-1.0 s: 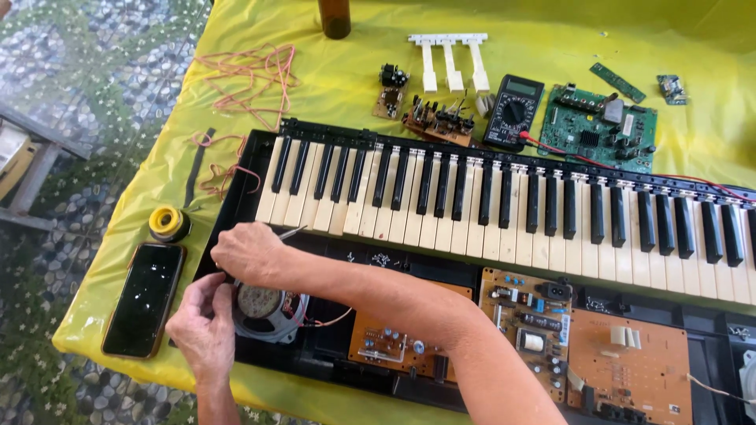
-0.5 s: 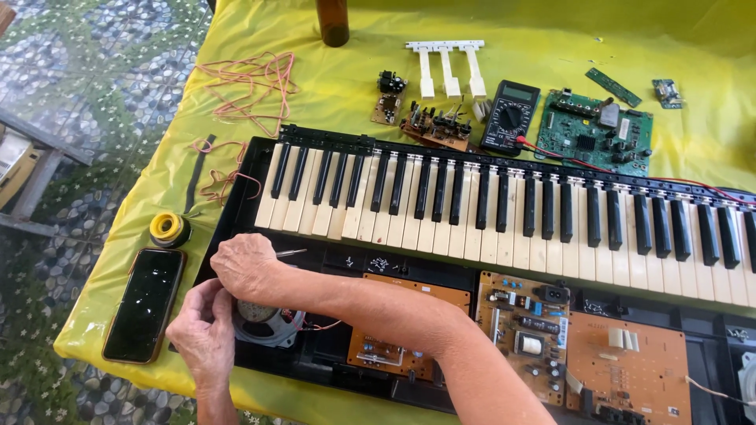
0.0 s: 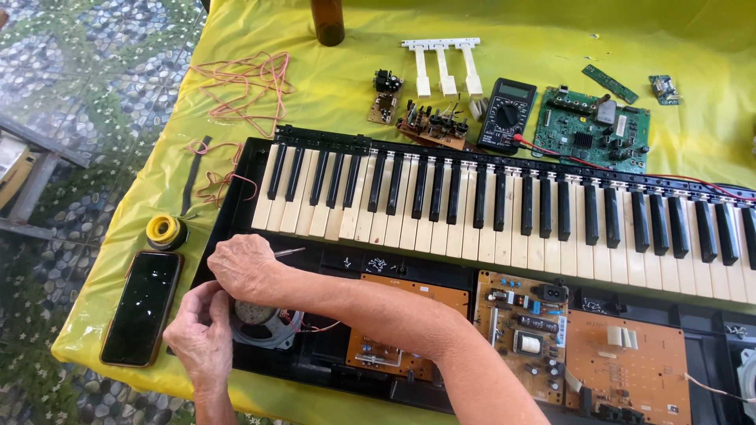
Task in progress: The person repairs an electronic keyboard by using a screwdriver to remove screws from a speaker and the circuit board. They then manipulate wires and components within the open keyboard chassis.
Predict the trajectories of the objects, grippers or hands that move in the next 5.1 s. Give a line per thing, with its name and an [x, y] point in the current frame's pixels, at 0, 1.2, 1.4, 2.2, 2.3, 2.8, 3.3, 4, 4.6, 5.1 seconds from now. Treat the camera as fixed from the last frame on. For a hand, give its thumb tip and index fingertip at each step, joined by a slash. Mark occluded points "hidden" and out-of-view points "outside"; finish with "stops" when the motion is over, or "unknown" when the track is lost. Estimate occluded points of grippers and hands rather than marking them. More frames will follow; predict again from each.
right hand: [231, 271]/[229, 276] [227, 273]/[230, 271] [216, 276]/[229, 268] [233, 270]/[233, 271] [234, 270]/[233, 274] [234, 271]/[232, 274] [225, 270]/[234, 269] [225, 268]/[226, 280] [231, 270]/[229, 276] [235, 268]/[232, 272]

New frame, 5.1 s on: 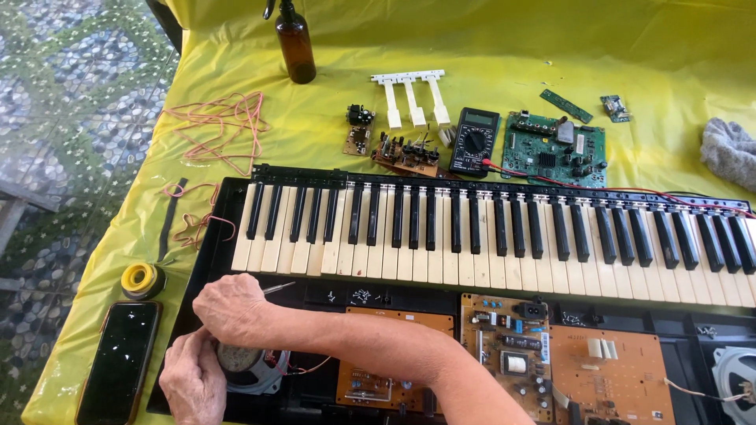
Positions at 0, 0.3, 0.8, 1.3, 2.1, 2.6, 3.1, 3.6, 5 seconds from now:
metal-shaft screwdriver: [270, 290] [273, 290] [281, 289] [255, 298] [193, 319] [196, 314] [200, 308] [182, 310] hidden
left hand: [202, 341]/[210, 328] [204, 340]/[211, 327] [206, 342]/[216, 327] [206, 340]/[214, 334] [206, 341]/[214, 341] [209, 341]/[215, 338] [208, 341]/[218, 326] [208, 340]/[224, 319] [218, 316]/[215, 317]
right hand: [220, 314]/[217, 318] [218, 315]/[217, 317] [220, 323]/[224, 318] [158, 340]/[169, 313] [179, 336]/[179, 321] [183, 329]/[182, 316] [187, 323]/[185, 310] [198, 315]/[185, 311] [212, 299]/[211, 302]

